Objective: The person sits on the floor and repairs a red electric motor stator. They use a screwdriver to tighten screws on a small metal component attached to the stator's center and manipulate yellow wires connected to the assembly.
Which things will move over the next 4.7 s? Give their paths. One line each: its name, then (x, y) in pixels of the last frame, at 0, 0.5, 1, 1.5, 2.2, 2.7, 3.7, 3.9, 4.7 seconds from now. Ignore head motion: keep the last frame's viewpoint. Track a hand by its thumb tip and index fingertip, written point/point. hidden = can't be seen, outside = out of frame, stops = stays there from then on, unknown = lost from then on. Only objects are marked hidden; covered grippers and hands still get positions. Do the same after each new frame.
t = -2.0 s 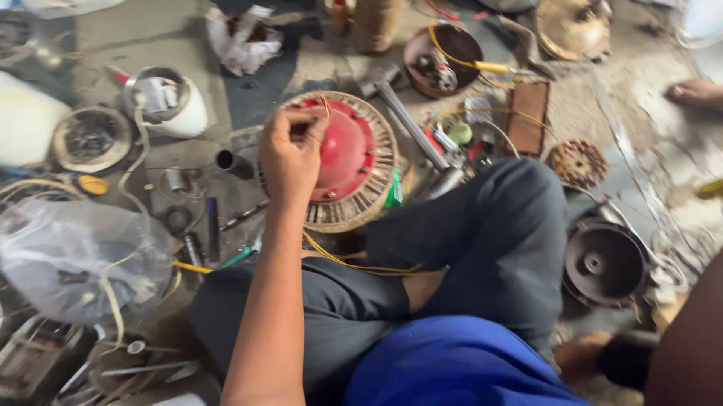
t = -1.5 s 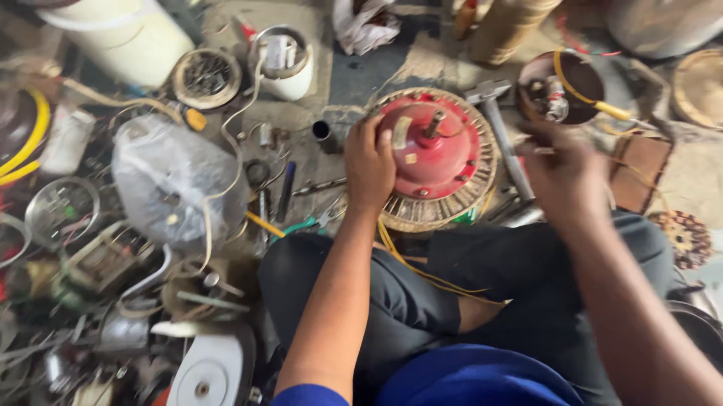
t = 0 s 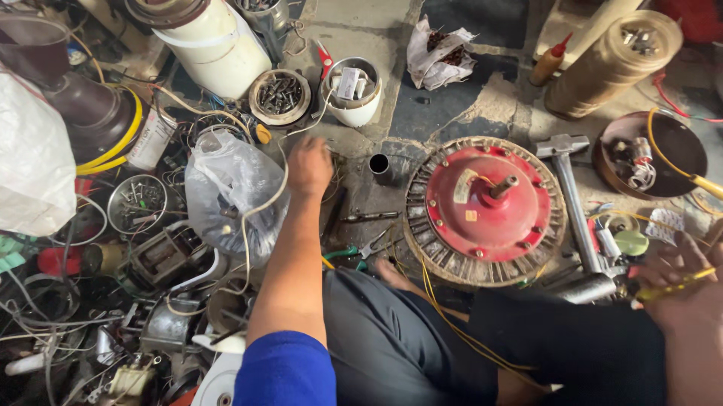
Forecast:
silver capacitor with metal bracket: (322, 160) (321, 156) (321, 152) (323, 171) (521, 253) (519, 251) (471, 293) (481, 278) (488, 201)
yellow-handled screwdriver: (669, 288) (655, 293) (640, 296) (580, 300) hidden hidden hidden hidden hidden
left hand: (328, 140)/(326, 132) (335, 122)/(336, 128) (337, 164)/(330, 154) (344, 181)/(328, 181) (531, 296)/(535, 289) (522, 280)/(531, 277) (477, 306)/(474, 273) (483, 253)/(475, 248) (505, 172)/(485, 163)
right hand: (714, 240)/(683, 232) (689, 239)/(659, 240) (667, 234)/(643, 233) (573, 240)/(570, 233) (527, 285)/(543, 252) (526, 283)/(536, 252) (488, 304)/(493, 274) (500, 297)/(504, 270) (498, 192)/(494, 169)

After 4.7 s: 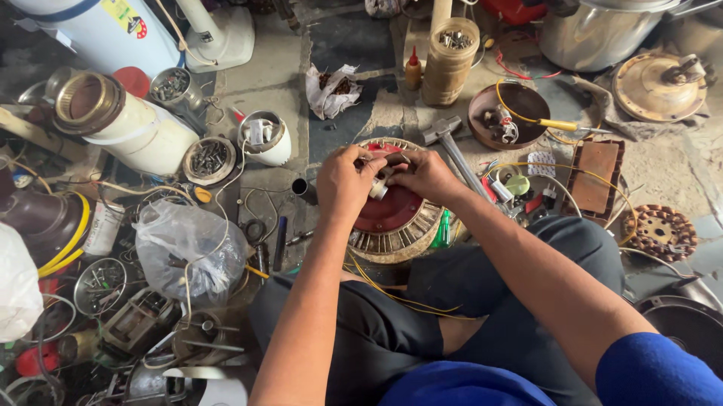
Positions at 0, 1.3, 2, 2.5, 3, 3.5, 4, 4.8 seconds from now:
yellow-handled screwdriver: hidden hidden hidden hidden (406, 172) (420, 207) (413, 206) (411, 201)
left hand: (382, 160)/(368, 158) (381, 161)/(374, 160) (372, 180)/(357, 157) (378, 187)/(366, 162) (387, 181)/(368, 161) (390, 174)/(371, 160) (387, 175)/(368, 163) (386, 180)/(369, 160)
right hand: (385, 176)/(376, 160) (384, 177)/(383, 154) (382, 179)/(382, 159) (381, 180)/(384, 157) (379, 176)/(392, 172) (416, 188)/(415, 173) (406, 209)/(405, 192) (404, 199)/(402, 187)

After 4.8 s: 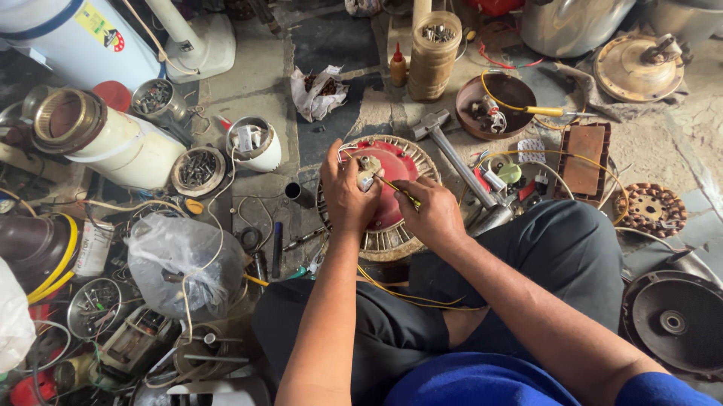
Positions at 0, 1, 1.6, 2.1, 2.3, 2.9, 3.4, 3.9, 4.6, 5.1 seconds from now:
yellow-handled screwdriver: (407, 196) (400, 191) (404, 195) (399, 189) (397, 188) (395, 184) (396, 187) (393, 183) (395, 184) (411, 202)
left hand: (379, 177)/(361, 158) (384, 171)/(361, 158) (386, 170)/(361, 159) (386, 167)/(361, 154) stops
right hand: (399, 194)/(396, 183) (399, 192)/(398, 183) (397, 199)/(397, 183) (397, 191)/(402, 183) (395, 189)/(400, 177) (398, 184)/(401, 184) (393, 188)/(400, 184) (394, 186)/(399, 183) (394, 184)/(399, 185) (394, 176)/(388, 193)

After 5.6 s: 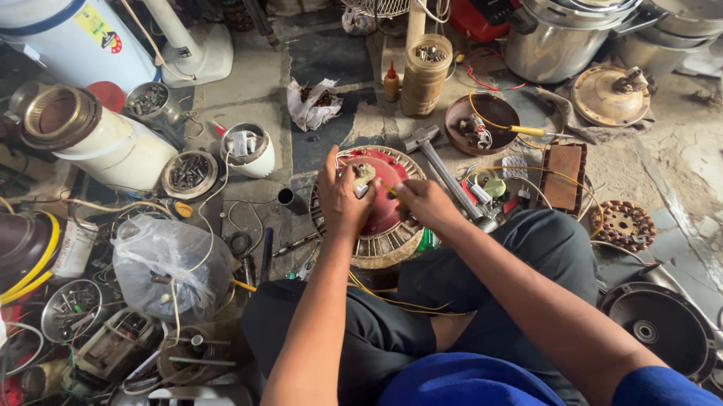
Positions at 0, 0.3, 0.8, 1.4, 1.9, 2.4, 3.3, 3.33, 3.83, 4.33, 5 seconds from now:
silver capacitor with metal bracket: (361, 185) (350, 179) (354, 184) (354, 169) (369, 167) stops
yellow-handled screwdriver: (394, 193) (486, 186) (466, 187) (471, 186) (422, 294) (425, 301) (444, 312) stops
left hand: (378, 181)/(352, 162) (356, 185)/(336, 172) (371, 194)/(341, 174) (348, 182)/(342, 162) (358, 195)/(361, 183) (380, 204)/(372, 193) (359, 214)/(355, 204) (361, 211)/(357, 199) (390, 220)/(383, 217) (372, 202)/(367, 195) (343, 184)/(338, 180)
right hand: (394, 186)/(394, 199) (472, 184)/(478, 186) (468, 191)/(472, 186) (469, 192)/(471, 189) (422, 302)/(419, 287) (417, 314)/(416, 300) (407, 219)/(409, 219) (403, 212)/(405, 215) (388, 193)/(387, 200) (414, 190)/(417, 196) (575, 201)/(582, 196)

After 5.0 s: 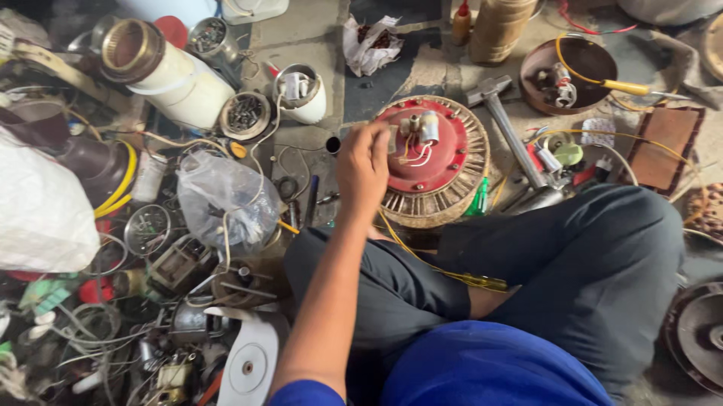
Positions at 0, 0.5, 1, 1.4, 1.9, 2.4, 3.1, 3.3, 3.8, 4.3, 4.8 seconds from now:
silver capacitor with metal bracket: (427, 127) (428, 121) (427, 115) (425, 113) (427, 113) (434, 115) (421, 115) stops
left hand: (392, 136)/(387, 131) (421, 125)/(419, 115) (429, 128)/(421, 110) (436, 130)/(428, 125) (430, 128)/(425, 123) (444, 123)/(437, 115) (424, 147)/(425, 140) (427, 153)/(431, 141) (436, 148)/(436, 138) (431, 147)/(438, 139) (437, 141)/(441, 132)
right hand: (675, 178)/(686, 174) (475, 198)/(479, 152) (451, 131)/(458, 124) (482, 109)/(479, 110) (466, 131)/(469, 133) (475, 123)/(466, 125) (481, 126)/(476, 131) (475, 127)/(469, 132) (450, 145)/(452, 141) stops

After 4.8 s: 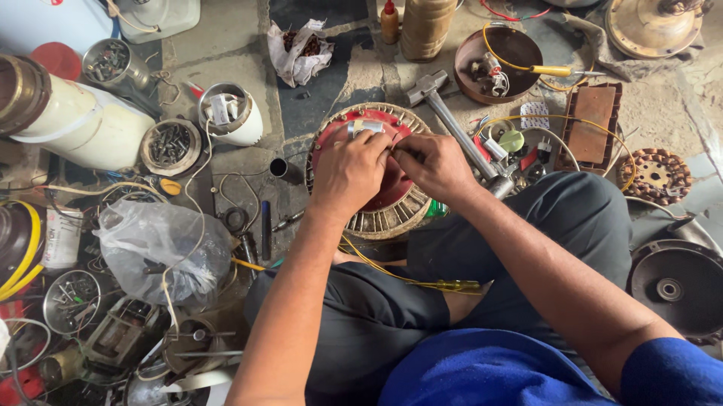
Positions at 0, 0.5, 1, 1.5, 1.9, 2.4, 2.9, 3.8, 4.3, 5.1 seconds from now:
left hand: (386, 151)/(389, 142) (385, 162)/(388, 149) (388, 161)/(390, 153) (394, 174)/(401, 154) (404, 167)/(402, 152) (401, 173)/(403, 154) (404, 177)/(402, 155) (407, 177)/(403, 155) (399, 176)/(399, 154) (375, 164)/(370, 162)
right hand: (399, 157)/(397, 150) (403, 156)/(404, 156) (409, 148)/(416, 158) (429, 150)/(426, 154) (419, 162)/(413, 151) (427, 158)/(428, 143) (426, 158)/(424, 148) (415, 155)/(415, 149) (415, 155)/(418, 156) (415, 152)/(415, 161)

